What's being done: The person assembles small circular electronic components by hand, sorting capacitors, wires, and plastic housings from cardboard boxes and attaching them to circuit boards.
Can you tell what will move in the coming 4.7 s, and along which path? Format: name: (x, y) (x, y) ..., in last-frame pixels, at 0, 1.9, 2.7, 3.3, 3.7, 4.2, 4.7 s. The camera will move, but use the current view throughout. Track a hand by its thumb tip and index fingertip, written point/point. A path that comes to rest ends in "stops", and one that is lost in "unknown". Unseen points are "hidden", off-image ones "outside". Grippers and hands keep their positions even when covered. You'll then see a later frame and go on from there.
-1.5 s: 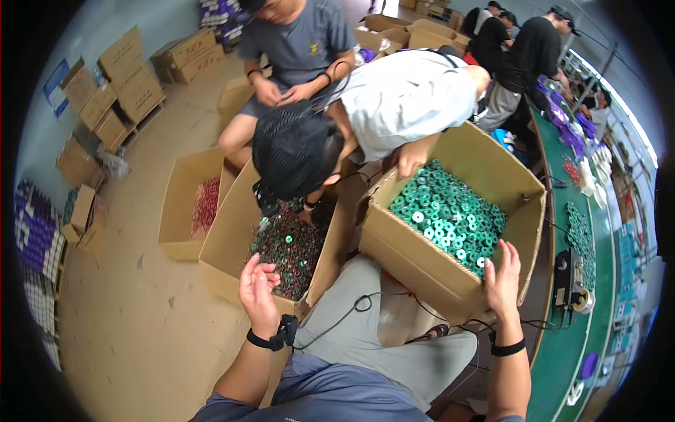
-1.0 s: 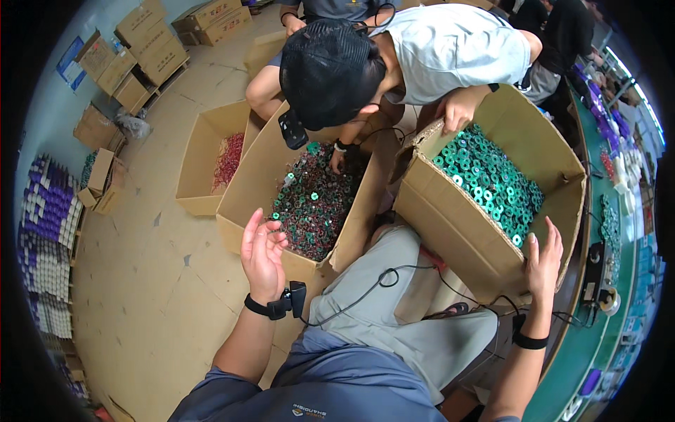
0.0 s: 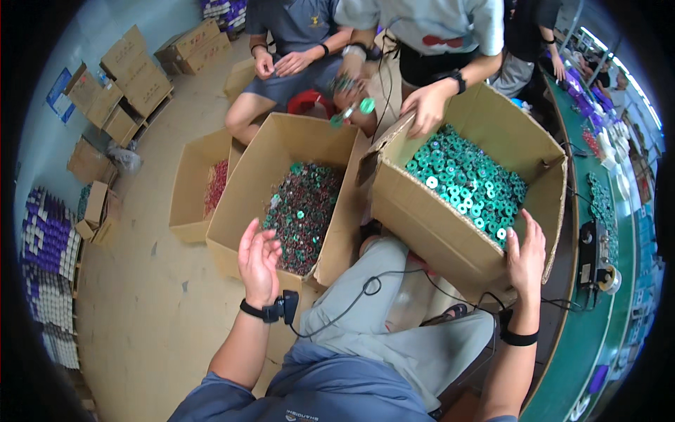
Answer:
round green circuit board with wires: hidden hidden (465, 315) (484, 305) (486, 300) (476, 309) (471, 316)
left hand: (259, 238)/(255, 221) (291, 201)/(291, 194) (457, 305)/(464, 301) (479, 322)/(494, 296) (477, 313)/(494, 293) (461, 317)/(484, 299) (460, 322)/(475, 304)
right hand: (512, 232)/(527, 213) (514, 247)/(520, 228) (452, 323)/(467, 293) (491, 297)/(489, 288) (509, 307)/(523, 290) (482, 328)/(472, 331) (484, 327)/(469, 337)

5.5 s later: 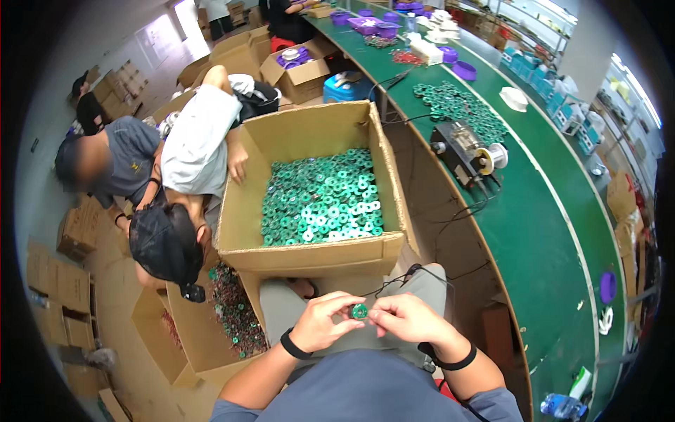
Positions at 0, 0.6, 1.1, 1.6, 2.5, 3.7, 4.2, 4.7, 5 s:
round green circuit board with wires: (360, 311) (348, 312) (343, 316) (335, 312) (344, 309) (341, 321) (343, 318) (345, 323) (350, 331)
left hand: (360, 325)/(360, 301) (349, 325)/(352, 302) (343, 331)/(347, 304) (338, 327)/(337, 300) (345, 320)/(346, 297) (344, 331)/(342, 309) (346, 328)/(343, 307) (348, 333)/(347, 311) (351, 338)/(351, 316)
right hand: (370, 314)/(373, 322) (366, 313)/(366, 314) (358, 322)/(364, 322) (352, 313)/(358, 313) (362, 311)/(361, 313) (363, 320)/(360, 324) (364, 323)/(368, 329) (367, 329)/(371, 333) (370, 328)/(369, 333)

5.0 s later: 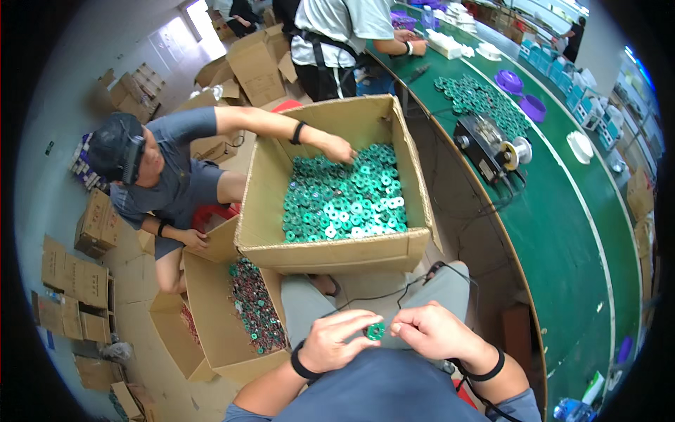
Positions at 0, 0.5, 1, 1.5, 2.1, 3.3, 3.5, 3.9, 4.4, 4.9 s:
round green circuit board with wires: (376, 331) (372, 324) (364, 322) (370, 325) (371, 328) stops
right hand: (396, 330)/(394, 334) (397, 331)/(393, 333) (393, 331)/(389, 334) (396, 335)/(394, 339) (398, 333)/(396, 339) (402, 333)/(400, 339) (402, 333)/(399, 339) (403, 332)/(400, 338) (403, 333)/(405, 337) (401, 342)/(399, 348)

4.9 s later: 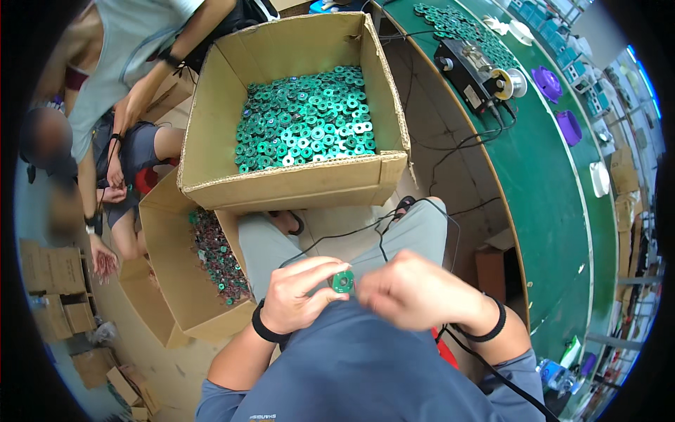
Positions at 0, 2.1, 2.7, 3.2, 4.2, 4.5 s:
round green circuit board with wires: (343, 282) (226, 282) (274, 102) hidden hidden hidden
left hand: (346, 294)/(345, 268) (234, 293)/(223, 275) (277, 108)/(270, 97) (312, 101)/(305, 93) (107, 175)/(101, 148) (142, 290)/(133, 279)
right hand: (377, 295)/(375, 301) (346, 190)/(337, 169) (356, 167)/(357, 135) (346, 179)/(348, 146) (342, 166)/(349, 135) (345, 166)/(352, 138)

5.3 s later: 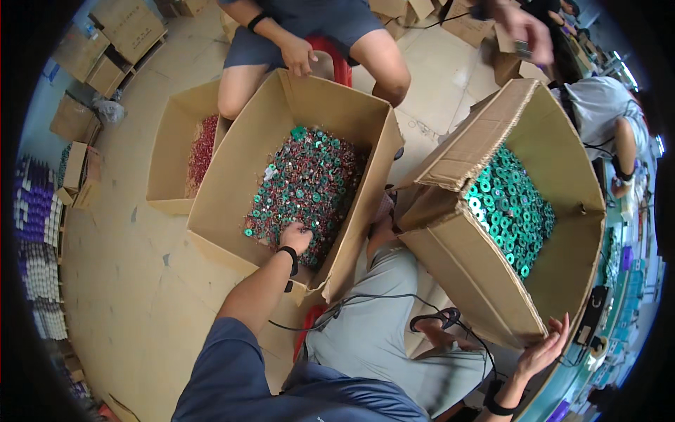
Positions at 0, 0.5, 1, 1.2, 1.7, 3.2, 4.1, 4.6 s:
left hand: (306, 232)/(298, 227) (317, 221)/(318, 212) (308, 213)/(295, 203) (308, 210)/(295, 198) (310, 198)/(299, 177) (439, 375)/(452, 355) (424, 385)/(441, 370) (420, 384)/(438, 368)
right hand: (557, 332)/(567, 313) (561, 341)/(569, 321) (562, 332)/(564, 313) (562, 334)/(566, 317) (559, 339)/(566, 321) (464, 383)/(470, 362) (447, 388)/(445, 385) (440, 387)/(439, 389)

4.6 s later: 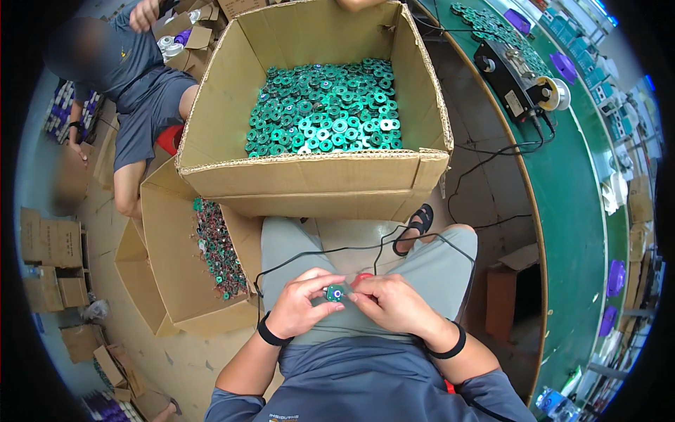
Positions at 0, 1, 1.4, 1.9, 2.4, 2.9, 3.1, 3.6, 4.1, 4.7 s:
round green circuit board with wires: (334, 293) (330, 296) (327, 296) (323, 290) (329, 289) (291, 233) (272, 202) (305, 119) (307, 125) (310, 133)
left hand: (341, 308)/(344, 282) (336, 307)/(334, 283) (333, 308)/(329, 285) (323, 298)/(327, 279) (328, 298)/(332, 283) (297, 260)/(301, 244) (277, 207)/(278, 180) (306, 127)/(307, 106) (307, 141)/(303, 119) (310, 143)/(308, 119)
right hand: (355, 299)/(363, 301) (353, 301)/(350, 306) (352, 302)/(349, 305) (350, 305)/(349, 308) (347, 311)/(348, 310) (432, 273)/(448, 275) (524, 240)/(527, 246) (611, 134)/(609, 134) (580, 116)/(581, 112) (587, 73)/(584, 79)

